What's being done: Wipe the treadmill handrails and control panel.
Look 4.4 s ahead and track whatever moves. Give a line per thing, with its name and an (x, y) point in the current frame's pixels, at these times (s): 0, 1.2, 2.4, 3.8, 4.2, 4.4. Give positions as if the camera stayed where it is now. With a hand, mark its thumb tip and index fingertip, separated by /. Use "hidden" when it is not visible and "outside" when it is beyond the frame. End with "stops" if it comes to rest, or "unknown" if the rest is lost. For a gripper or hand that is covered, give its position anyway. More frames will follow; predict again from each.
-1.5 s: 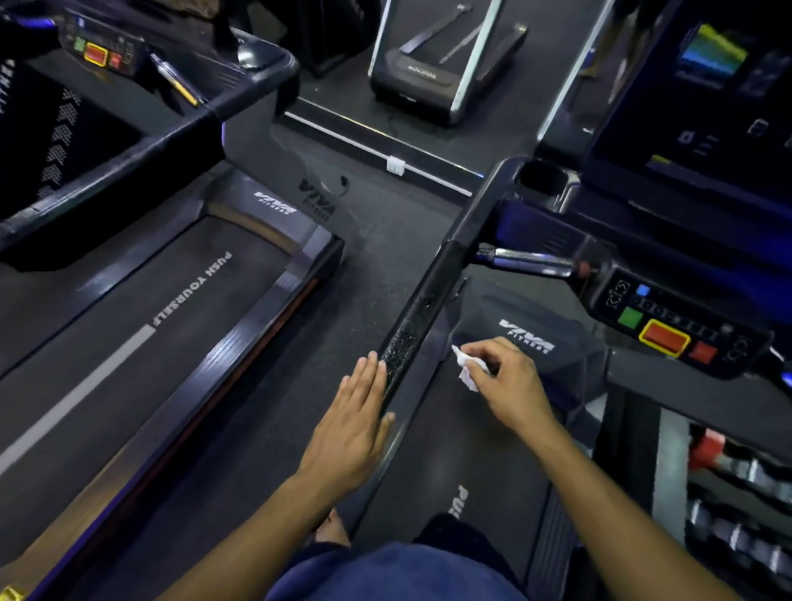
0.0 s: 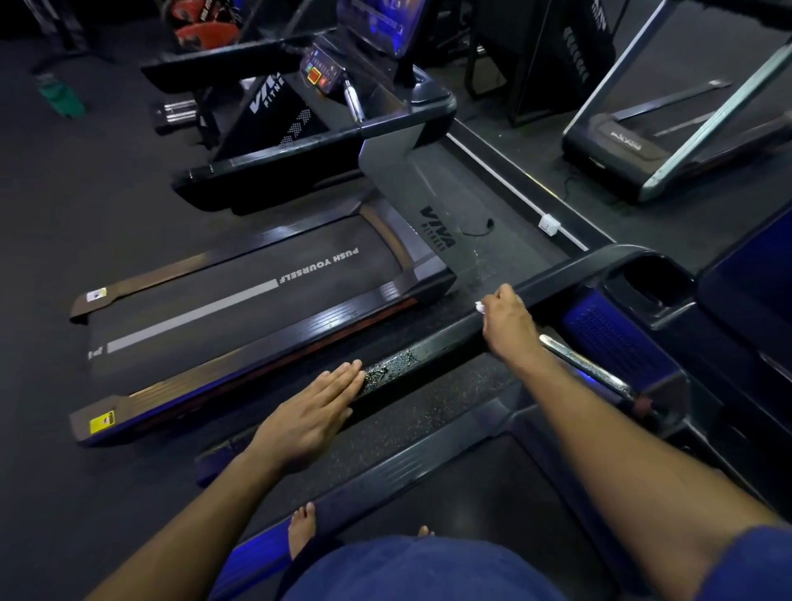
small white wipe: (480, 307) hidden (324, 462) (300, 393) (212, 441) (198, 439)
left hand: (349, 407)/(360, 370) (258, 451)/(278, 411) (185, 448)/(214, 414) (367, 381)/(402, 363) stops
right hand: (492, 318)/(489, 316) (352, 391)/(349, 387) (334, 450)/(326, 440) (289, 410)/(297, 400) (188, 469)/(198, 453) (189, 443)/(200, 436)

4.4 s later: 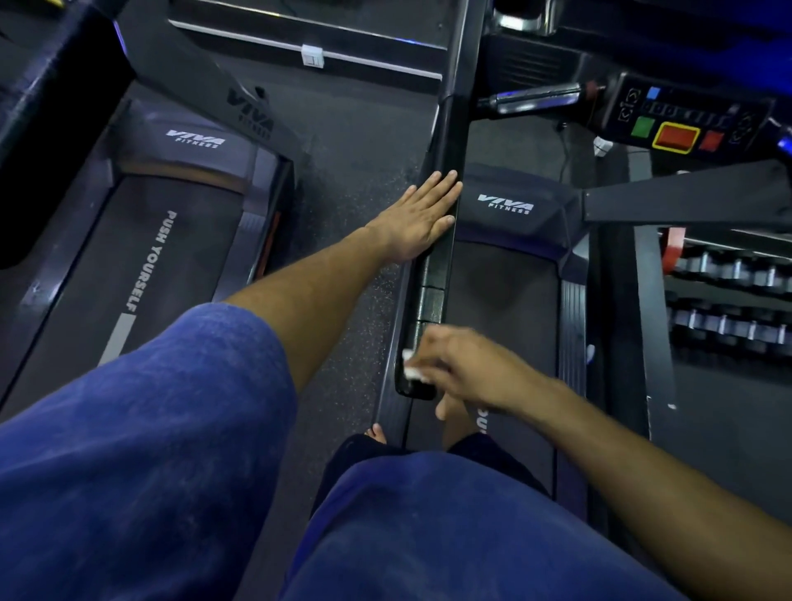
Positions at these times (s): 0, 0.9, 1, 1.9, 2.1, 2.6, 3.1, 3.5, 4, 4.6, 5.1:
small white wipe: (412, 367) (478, 397) (465, 399) (443, 347) (444, 331) (452, 310) (450, 306) (454, 308) (465, 303) (459, 209) (451, 279)
left hand: (449, 219)/(454, 186) (464, 229)/(452, 193) (466, 232)/(451, 196) (460, 227)/(452, 192) (461, 227)/(453, 192) (459, 225)/(452, 190) (458, 224)/(452, 191) (453, 224)/(450, 191) (449, 222)/(448, 191) (436, 248)/(430, 219) (435, 249)/(429, 219)
right hand: (414, 373)/(405, 367) (475, 398)/(474, 389) (465, 401)/(467, 390) (443, 335)/(443, 338) (440, 326)/(442, 332) (446, 305)/(447, 307) (449, 301)/(448, 301) (456, 305)/(455, 303) (466, 302)/(467, 295) (455, 215)/(458, 213) (447, 276)/(450, 270)

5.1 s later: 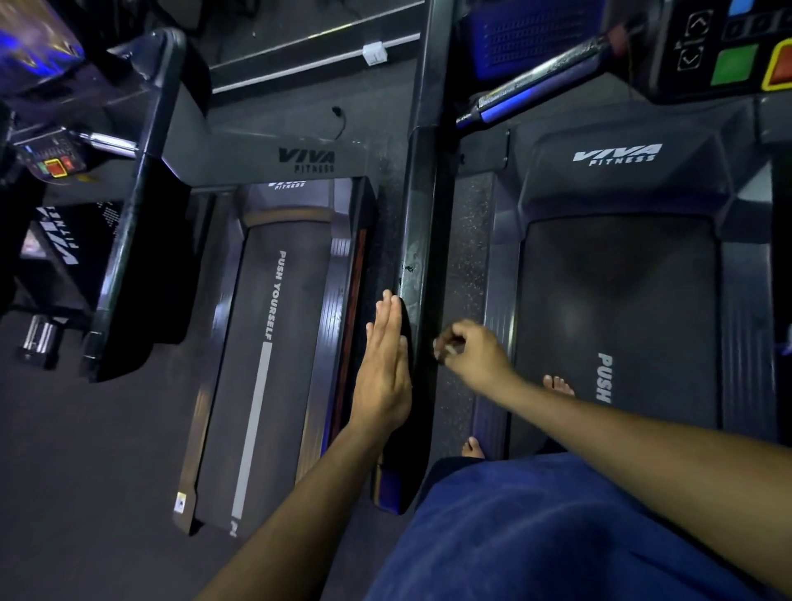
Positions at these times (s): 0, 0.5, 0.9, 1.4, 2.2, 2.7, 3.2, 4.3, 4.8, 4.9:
small white wipe: (444, 351) (435, 309) (434, 265) (428, 308) (461, 302) (474, 333) (532, 265) (538, 273) (552, 271) (540, 251)
left hand: (397, 338)/(391, 300) (401, 367)/(388, 328) (398, 366)/(386, 329) (400, 367)/(388, 329) (411, 344)/(404, 312) (474, 339)/(461, 316) (508, 281)/(520, 271) (566, 270)/(505, 255) (506, 302)/(503, 245) (473, 298)/(476, 252)
right hand: (443, 345)/(439, 343) (437, 311)/(438, 308) (432, 270)/(432, 268) (428, 302)/(431, 303) (469, 308)/(466, 283) (469, 319)/(461, 306) (553, 240)/(543, 233) (549, 274)/(544, 268) (551, 244)/(543, 251) (547, 236)/(539, 234)

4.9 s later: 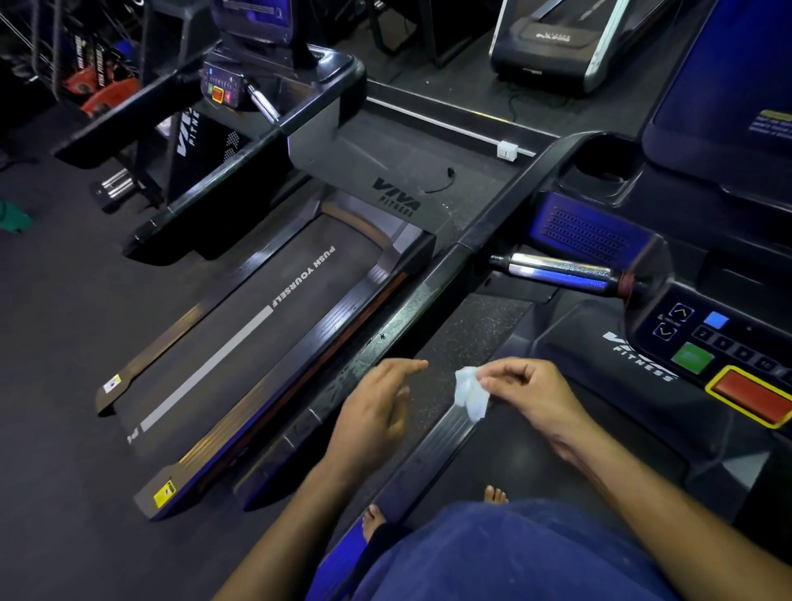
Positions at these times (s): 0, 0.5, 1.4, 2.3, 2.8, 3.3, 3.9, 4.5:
small white wipe: (471, 392) (479, 296) (422, 354) (472, 267) (436, 310) (423, 336) (325, 370) (352, 304)
left hand: (400, 391)/(422, 360) (379, 385)/(379, 341) (368, 377)/(378, 342) (356, 384)/(368, 349) (349, 391)/(361, 358) (349, 392)/(361, 359) (265, 410)/(286, 380) (294, 357)/(314, 342)
right hand: (484, 384)/(478, 379) (476, 302)/(476, 291) (418, 361)/(418, 353) (472, 272)/(473, 273) (432, 311)/(435, 311) (421, 340)/(421, 340) (332, 372)/(319, 370) (351, 310)/(348, 308)

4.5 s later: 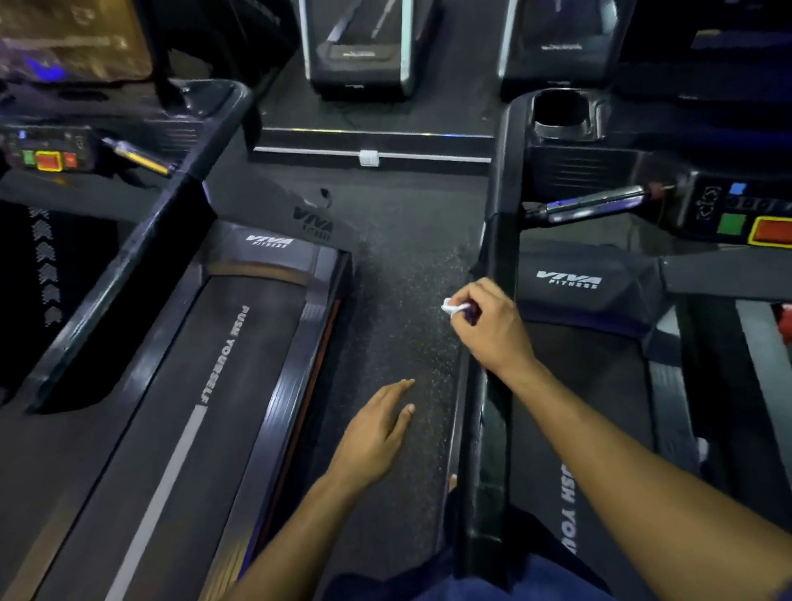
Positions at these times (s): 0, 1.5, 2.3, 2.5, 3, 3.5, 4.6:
small white wipe: (454, 307) (438, 302) (450, 285) (452, 278) (477, 263) (471, 279) (472, 273)
left hand: (414, 400)/(415, 374) (425, 275)/(445, 250) (480, 219)/(510, 211) (490, 217)/(523, 218) (486, 208)/(519, 217) (484, 203)/(508, 210) (475, 194)/(505, 210)
right hand: (455, 315)/(453, 313) (441, 309)/(434, 305) (451, 288)/(450, 284) (451, 278)/(452, 282) (479, 262)/(478, 256) (472, 283)/(470, 274) (470, 277)/(469, 271)

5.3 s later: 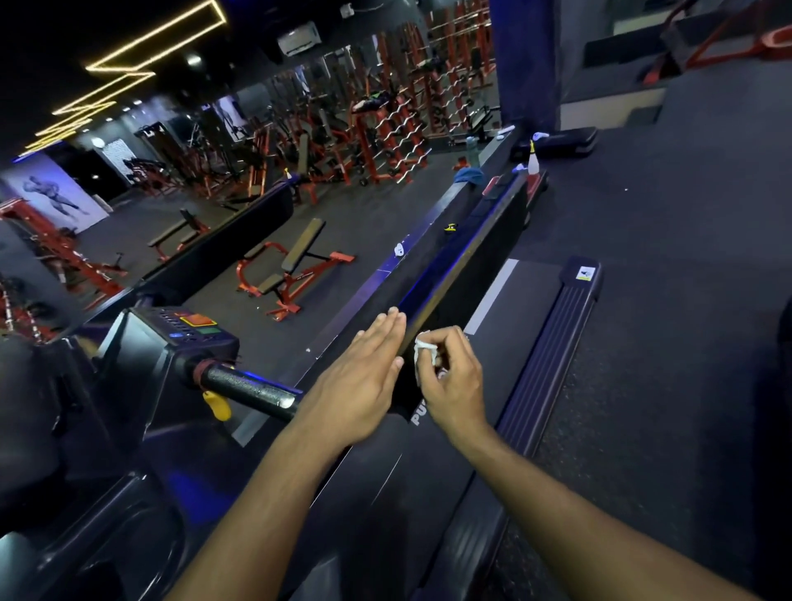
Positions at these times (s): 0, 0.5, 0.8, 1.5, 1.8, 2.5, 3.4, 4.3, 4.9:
small white wipe: (423, 353) (421, 363) (454, 337) (470, 373) (457, 339) (450, 339) (454, 302) (487, 242) (505, 287)
left hand: (398, 354)/(400, 308) (399, 350)/(403, 306) (397, 352)/(402, 305) (398, 352)/(403, 306) (419, 333)/(425, 286) (415, 335)/(426, 292) (419, 329)/(426, 290) (421, 335)/(427, 296) (471, 262)/(475, 230)
right hand: (424, 348)/(420, 348) (425, 349)/(422, 349) (457, 332)/(455, 333) (474, 363)/(471, 364) (459, 342)/(454, 340) (457, 330)/(454, 327) (456, 306)/(451, 299) (490, 247)/(485, 241) (510, 292)/(506, 281)

